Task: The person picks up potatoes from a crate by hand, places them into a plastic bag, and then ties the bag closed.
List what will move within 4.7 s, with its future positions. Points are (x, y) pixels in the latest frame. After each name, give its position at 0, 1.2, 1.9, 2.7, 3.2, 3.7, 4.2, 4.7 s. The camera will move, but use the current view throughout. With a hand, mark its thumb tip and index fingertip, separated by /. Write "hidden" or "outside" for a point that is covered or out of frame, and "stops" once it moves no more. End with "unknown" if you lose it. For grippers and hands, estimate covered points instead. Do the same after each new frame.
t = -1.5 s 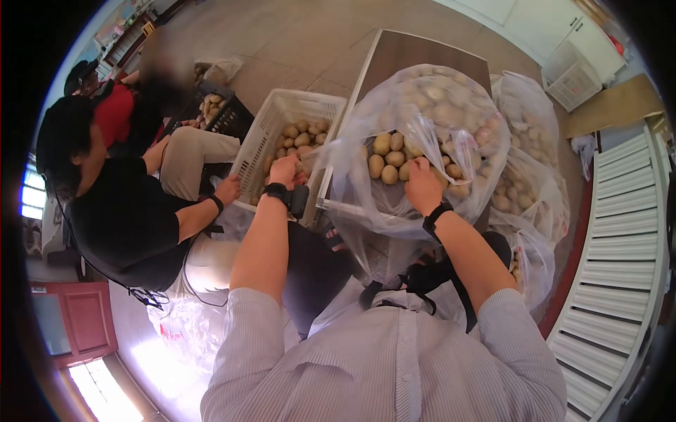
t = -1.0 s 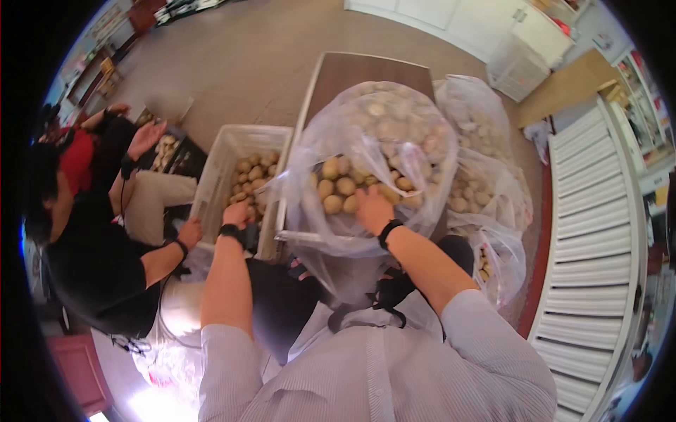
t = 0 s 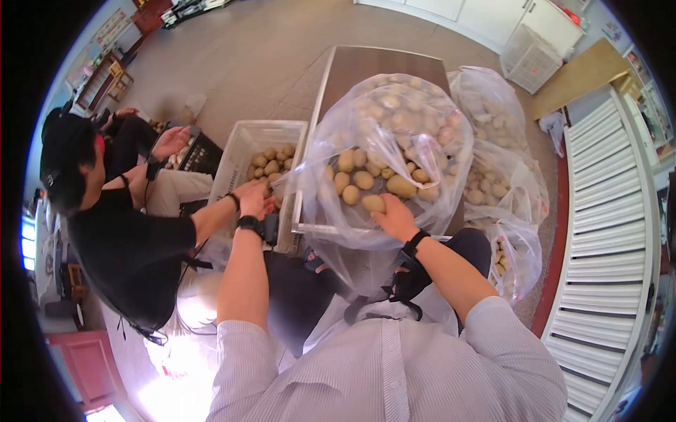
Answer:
oblong tan potato: (374, 204) (354, 206) (335, 189) (268, 200) hidden hidden hidden hidden
small tan potato: (351, 195) hidden hidden (346, 204) (354, 214) (360, 212) (342, 202) (331, 201)
left hand: (265, 187)/(266, 186) (344, 195)/(345, 188) (330, 182)/(335, 180) (269, 201)/(267, 196) (262, 218)/(262, 213) (278, 181)/(279, 179) (309, 182)/(310, 179) (335, 192)/(336, 187)
right hand: (374, 214)/(381, 199) (364, 189)/(363, 209) (357, 182)/(354, 198) (355, 211)/(347, 199) (362, 221)/(355, 204) (358, 213)/(363, 201) (341, 202)/(341, 198) (339, 179)/(334, 200)

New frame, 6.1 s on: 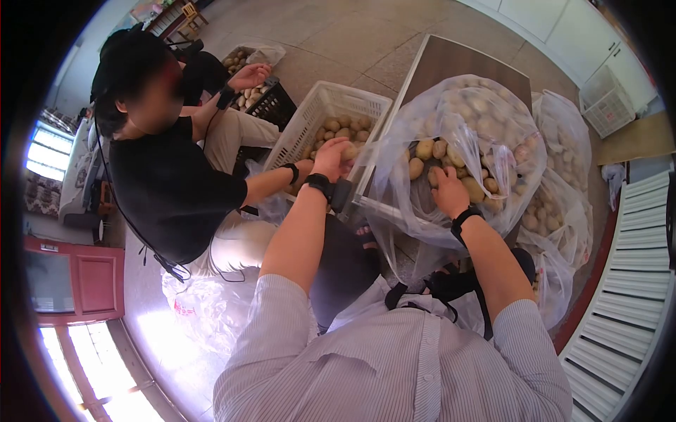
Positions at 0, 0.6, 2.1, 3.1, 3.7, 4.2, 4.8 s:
small tan potato: (348, 152) (334, 173) hidden hidden hidden hidden hidden
round brown potato: (435, 176) (434, 195) (421, 192) (399, 164) (350, 148) (328, 172) hidden
large oblong yellow potato: (472, 189) (472, 189) (472, 189) (472, 189) (469, 186) (458, 195) (454, 198)
left hand: (348, 143)/(349, 139) (325, 180)/(326, 171) (412, 172)/(411, 168) (405, 162)/(405, 157) (349, 139)/(350, 140) (329, 172)/(327, 171) (324, 181)/(322, 178)
right hand: (436, 190)/(436, 170) (436, 205)/(433, 189) (429, 181)/(419, 194) (447, 191)/(444, 199) (467, 197)/(478, 181) (457, 205)/(471, 186) (453, 212)/(467, 188)

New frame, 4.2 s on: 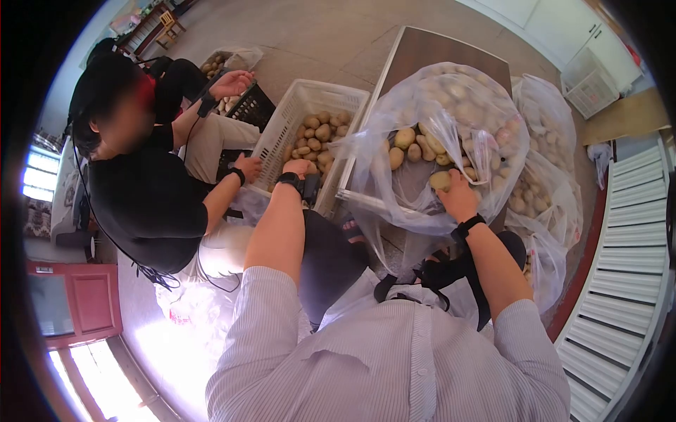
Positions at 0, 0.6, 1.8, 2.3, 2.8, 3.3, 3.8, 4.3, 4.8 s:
oval brown potato: hidden (418, 193) (422, 188) (397, 180) (379, 167) (322, 150) (313, 169) hidden hidden
left hand: (311, 169)/(309, 168) (306, 178)/(304, 175) (354, 145)/(354, 145) (391, 168)/(391, 162) (389, 166)/(391, 160) (318, 138)/(320, 139) (304, 178)/(308, 168) (316, 152)/(317, 154) (348, 143)/(347, 143)
right hand: (441, 191)/(453, 172) (437, 198)/(450, 174) (414, 190)/(418, 181) (403, 166)/(396, 181) (407, 167)/(402, 183) (437, 194)/(438, 177) (437, 200)/(434, 179) (433, 199)/(437, 177) (434, 187)/(430, 182)

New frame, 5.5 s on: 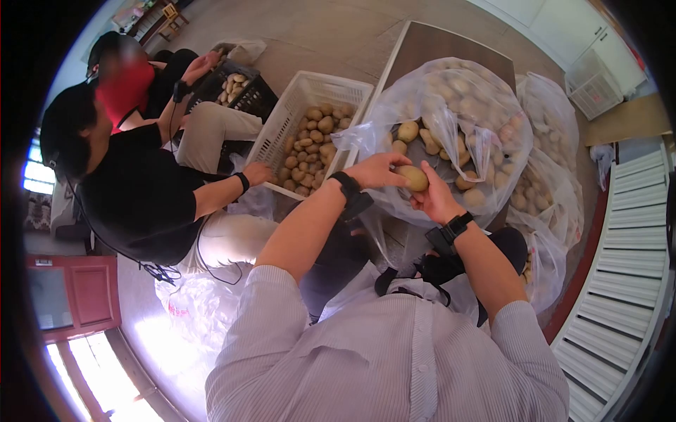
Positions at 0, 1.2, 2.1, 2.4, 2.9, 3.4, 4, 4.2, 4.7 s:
large oblong yellow potato: (412, 178) (339, 139) (317, 163) (318, 167) hidden hidden hidden hidden hidden
round yellow potato: (473, 197) hidden hidden (457, 196) (459, 197) (454, 197) (438, 185) (427, 184) (421, 180)
left hand: (408, 182)/(410, 165) (334, 119)/(336, 133) (316, 145)/(315, 159) (314, 150)/(311, 163) (313, 159)/(309, 167) (342, 133)/(342, 136) (401, 158)/(400, 155) (406, 175)/(409, 164) (411, 193)/(422, 171)
right hand: (425, 162)/(412, 179) (459, 185)/(464, 181) (461, 197)/(471, 189) (457, 201)/(468, 192) (458, 200)/(465, 189) (453, 208)/(463, 191) (442, 187)/(440, 174) (442, 181)/(423, 178) (433, 176)/(410, 186)

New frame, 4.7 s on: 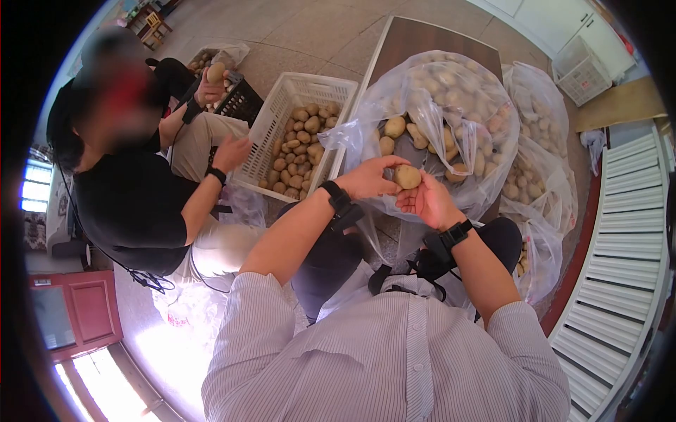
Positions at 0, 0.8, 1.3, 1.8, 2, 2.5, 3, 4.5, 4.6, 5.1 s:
round yellow potato: (408, 176) (346, 130) (310, 154) (307, 163) hidden hidden hidden hidden hidden hidden
long tan potato: hidden hidden hidden (456, 172) (456, 172) (451, 176) (446, 180) (392, 169) (389, 169) (375, 147)
left hand: (399, 190)/(409, 166) (356, 129)/(354, 129) (310, 139)/(308, 144) (312, 155)/(307, 159) (314, 161)/(308, 162) (304, 167)/(301, 168) (317, 137)/(317, 138) (392, 181)/(397, 161) (392, 178)/(396, 161) (375, 142)/(376, 141)
right hand: (421, 171)/(398, 183) (427, 173)/(421, 180) (443, 174)/(447, 162) (474, 142)/(483, 133) (473, 149)/(479, 145) (450, 169)/(453, 161) (447, 184)/(449, 171) (402, 154)/(397, 175) (400, 154)/(396, 175) (421, 142)/(428, 123)

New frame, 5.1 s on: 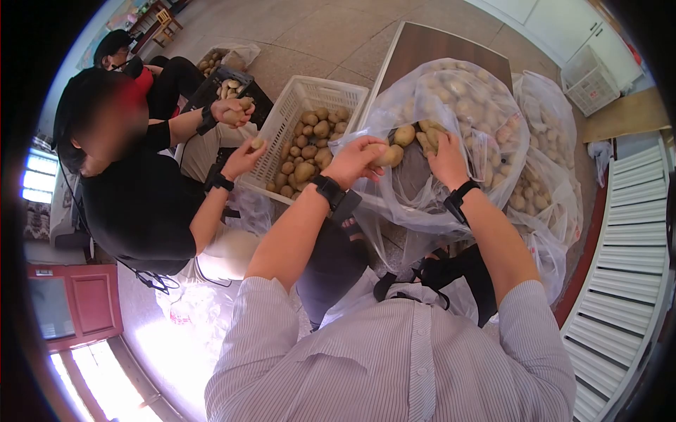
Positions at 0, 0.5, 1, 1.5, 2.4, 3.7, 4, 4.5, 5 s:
long tan potato: (384, 156) (332, 140) (314, 163) hidden hidden hidden hidden hidden hidden
tapered yellow potato: (435, 138) (426, 143) (422, 174) (423, 189) (398, 179) (317, 161) hidden hidden hidden
oval golden potato: (397, 154) (397, 154) (397, 154) (397, 154) (397, 154) (393, 156) (397, 163) (401, 171) (402, 181)
left hand: (385, 151)/(386, 150) (327, 132)/(330, 130) (312, 172)/(311, 166) (302, 176)/(300, 174) (385, 165)/(386, 157) (314, 174)/(313, 164) (303, 183)/(309, 171) (297, 180)/(303, 173) (338, 143)/(339, 144)
right hand: (431, 152)/(438, 133) (430, 156)/(429, 135) (425, 185)/(421, 167) (426, 198)/(423, 182) (408, 157)/(402, 182) (400, 170)/(392, 156) (403, 175)/(397, 159) (412, 177)/(409, 168) (407, 190)/(411, 175)

